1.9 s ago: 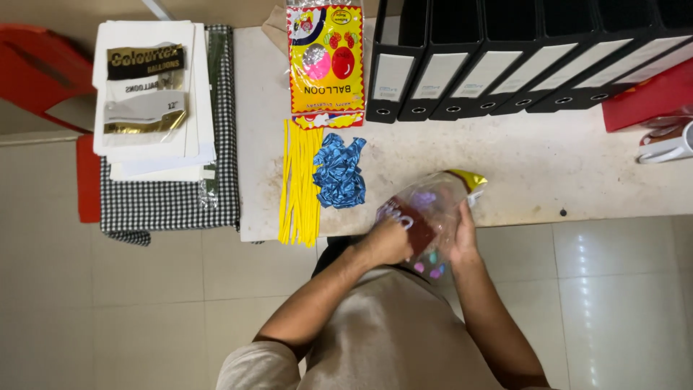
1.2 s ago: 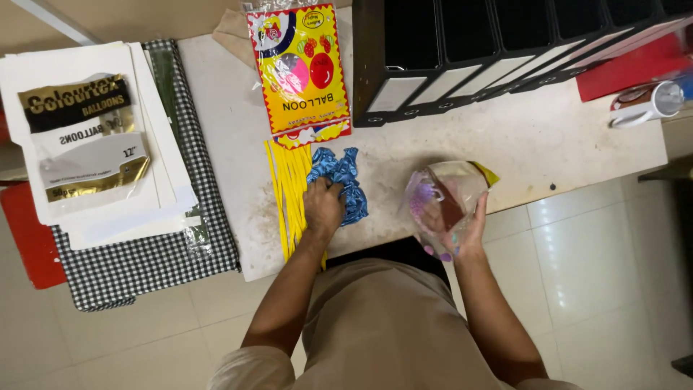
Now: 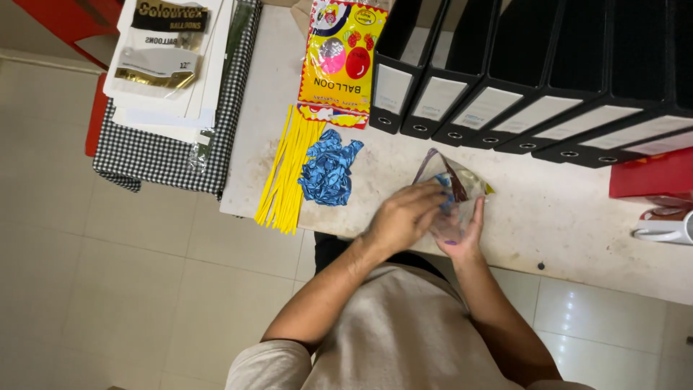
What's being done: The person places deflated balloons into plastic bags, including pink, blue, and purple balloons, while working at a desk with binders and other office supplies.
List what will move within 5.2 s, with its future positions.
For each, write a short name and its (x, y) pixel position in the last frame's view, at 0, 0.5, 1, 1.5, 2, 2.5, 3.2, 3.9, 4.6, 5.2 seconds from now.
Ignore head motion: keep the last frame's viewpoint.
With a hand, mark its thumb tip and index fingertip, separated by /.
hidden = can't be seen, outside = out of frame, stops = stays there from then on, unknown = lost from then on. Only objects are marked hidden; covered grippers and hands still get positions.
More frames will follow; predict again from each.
clear printed plastic bag: (453, 195) (444, 202) (412, 198) (424, 198) (432, 172) (454, 180) (454, 189) (423, 171) (418, 186) (426, 185)
bunch of deflated blue balloons: (443, 191) (441, 185) (426, 185) (441, 198) (419, 176) hidden hidden hidden hidden hidden
bunch of deflated blue balloons: hidden hidden hidden (341, 149) (379, 145) hidden hidden hidden hidden hidden
bunch of deflated blue balloons: hidden hidden hidden hidden hidden hidden (340, 179) (404, 143) hidden hidden
left hand: (434, 214)/(443, 199) (330, 187)/(330, 172) (322, 158)/(325, 147) (341, 159)/(345, 151) (375, 149)/(379, 137) (397, 158)/(404, 149) (342, 181)/(337, 172) (402, 148)/(404, 136) (343, 144)/(349, 139) (332, 163)/(338, 153)
right hand: (483, 196)/(452, 190) (486, 201)/(447, 185) (453, 205)/(439, 192) (461, 210)/(454, 199) (466, 182)/(434, 178) (491, 187)/(447, 179) (483, 190)/(442, 185) (451, 178)/(419, 170) (446, 196)/(411, 180) (456, 189)/(420, 182)

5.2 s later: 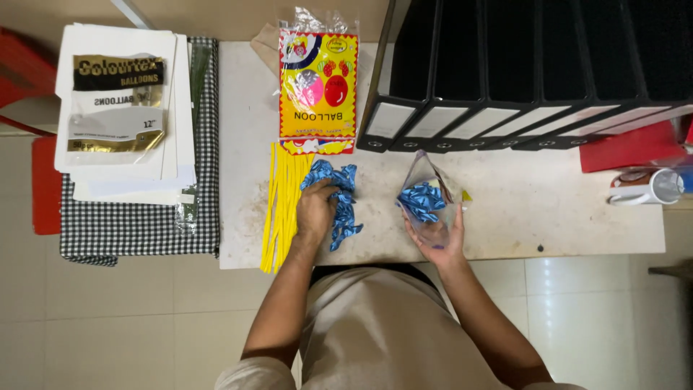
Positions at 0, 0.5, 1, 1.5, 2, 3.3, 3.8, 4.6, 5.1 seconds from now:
clear printed plastic bag: (430, 203) (447, 203) (502, 200) (485, 194) (441, 199) (462, 216) (489, 202) (459, 205) (427, 221)
bunch of deflated blue balloons: (331, 191) (443, 202) hidden hidden hidden hidden hidden hidden hidden
bunch of deflated blue balloons: hidden hidden hidden hidden (332, 211) (463, 206) hidden hidden hidden
left hand: (332, 200)/(337, 188) (430, 200)/(431, 183) (438, 227)/(442, 217) (349, 231)/(347, 221) (336, 224)/(341, 217) (451, 235)/(460, 232) (455, 224)/(452, 201) (339, 232)/(346, 211) (334, 210)/(336, 204)
right hand: (461, 203)/(422, 200) (480, 200)/(440, 204) (534, 197)/(486, 192) (510, 193)/(456, 194) (467, 200)/(418, 193) (488, 211)/(449, 205) (514, 189)/(468, 191) (480, 204)/(439, 205) (448, 224)/(410, 215)

